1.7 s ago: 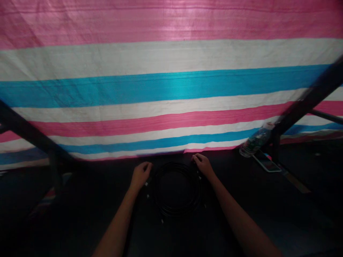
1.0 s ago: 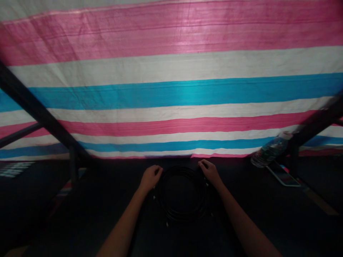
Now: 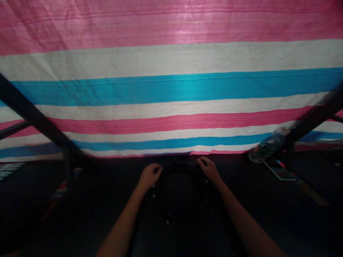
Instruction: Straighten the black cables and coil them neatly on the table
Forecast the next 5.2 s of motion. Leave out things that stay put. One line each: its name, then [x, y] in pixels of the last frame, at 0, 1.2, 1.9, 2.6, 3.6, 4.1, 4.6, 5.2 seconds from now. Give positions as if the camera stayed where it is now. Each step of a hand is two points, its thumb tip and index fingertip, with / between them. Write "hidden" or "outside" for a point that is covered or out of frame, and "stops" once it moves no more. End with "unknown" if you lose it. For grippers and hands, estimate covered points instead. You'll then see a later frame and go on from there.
bundle of coiled black cables: [181, 191] [180, 190] [198, 186] [221, 178] stops
single black cable: hidden hidden hidden hidden hidden [221, 168] [221, 169] [226, 157]
left hand: [161, 169]/[162, 170] [166, 175]/[166, 167] [168, 171]/[169, 171] stops
right hand: [198, 160]/[198, 164] [195, 162]/[193, 163] [207, 170]/[201, 165] [226, 161]/[229, 157] [218, 159]/[219, 154] [229, 152]/[223, 150] [220, 153]/[220, 151] [247, 131]/[241, 129]

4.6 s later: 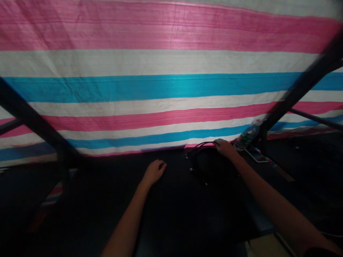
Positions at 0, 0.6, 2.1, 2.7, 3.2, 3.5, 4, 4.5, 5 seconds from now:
single black cable: [212, 158] [216, 141] [213, 158] [172, 172] [167, 192] [159, 199] [153, 198] [154, 195] [149, 201]
left hand: [166, 164]/[166, 166] [166, 162]/[167, 165] [171, 162]/[172, 163] [156, 154]/[164, 161] [160, 166]/[163, 168] [157, 170]/[161, 170] [156, 167]/[154, 173] [153, 165]/[153, 164] [148, 168]/[148, 167]
right hand: [211, 144]/[210, 142] [230, 118]/[225, 118] [210, 141]/[205, 141] [171, 156]/[174, 159] [175, 166]/[172, 167] [179, 171]/[177, 171] [181, 169]/[180, 170] [184, 162]/[181, 160] [195, 159]/[196, 162]

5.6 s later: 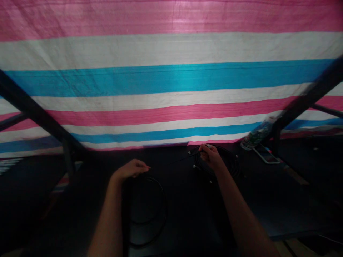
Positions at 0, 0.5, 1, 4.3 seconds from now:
single black cable: [150, 198] [156, 199] [153, 193] [174, 166]
left hand: [149, 169]/[149, 170] [163, 166]/[164, 165] [152, 170]/[155, 173] [130, 158]/[128, 161]
right hand: [201, 145]/[201, 151] [192, 147]/[186, 158] [255, 143]/[237, 153] unknown

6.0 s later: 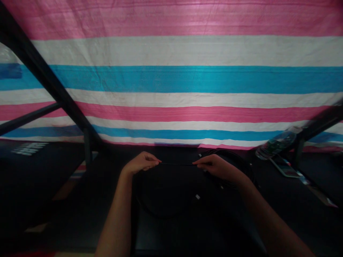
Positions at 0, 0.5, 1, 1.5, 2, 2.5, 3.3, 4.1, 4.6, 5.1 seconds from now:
single black cable: [178, 164] [201, 160] [188, 168] [213, 160] [217, 161] [227, 171] hidden [208, 163] [198, 179] [182, 181]
left hand: [159, 162]/[160, 162] [159, 163]/[159, 164] [168, 167]/[169, 167] [162, 170]/[158, 173] [145, 177]/[136, 190] unknown
right hand: [198, 166]/[191, 164] [234, 161]/[228, 158] [201, 170]/[192, 167] [232, 160]/[225, 158] [239, 156]/[238, 159] [271, 163]/[280, 174] unknown

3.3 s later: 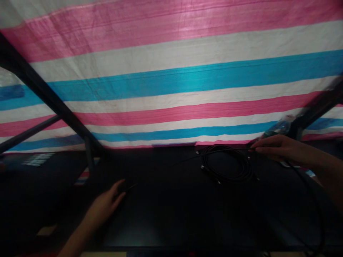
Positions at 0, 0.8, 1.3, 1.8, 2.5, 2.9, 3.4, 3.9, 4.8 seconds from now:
single black cable: hidden [198, 159] [190, 176] [176, 179] [193, 162] [179, 163] [161, 166] [164, 145] [186, 147]
left hand: [123, 193]/[123, 181] [173, 164]/[172, 154] [117, 177]/[113, 189] [86, 194]/[85, 204] [192, 162]/[197, 165] [146, 164]/[143, 172] [94, 169]/[92, 174] [105, 158]/[104, 165] [168, 157]/[170, 163]

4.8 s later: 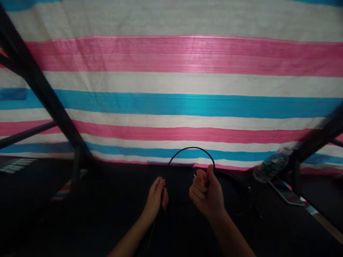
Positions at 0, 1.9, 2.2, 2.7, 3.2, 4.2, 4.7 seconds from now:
single black cable: [185, 170] [170, 217] [172, 225] [176, 219] [173, 213] [175, 201] [173, 212]
left hand: [164, 178]/[165, 186] [170, 188]/[172, 184] [167, 194]/[166, 177] [171, 191]/[171, 186] [167, 186]/[168, 187] [164, 183]/[164, 177] [165, 186]/[165, 186]
right hand: [209, 163]/[202, 184] [182, 211]/[173, 206] [171, 199]/[165, 185] [182, 185]/[179, 173] [185, 183]/[183, 173] [187, 180]/[185, 178] [183, 188]/[180, 181]

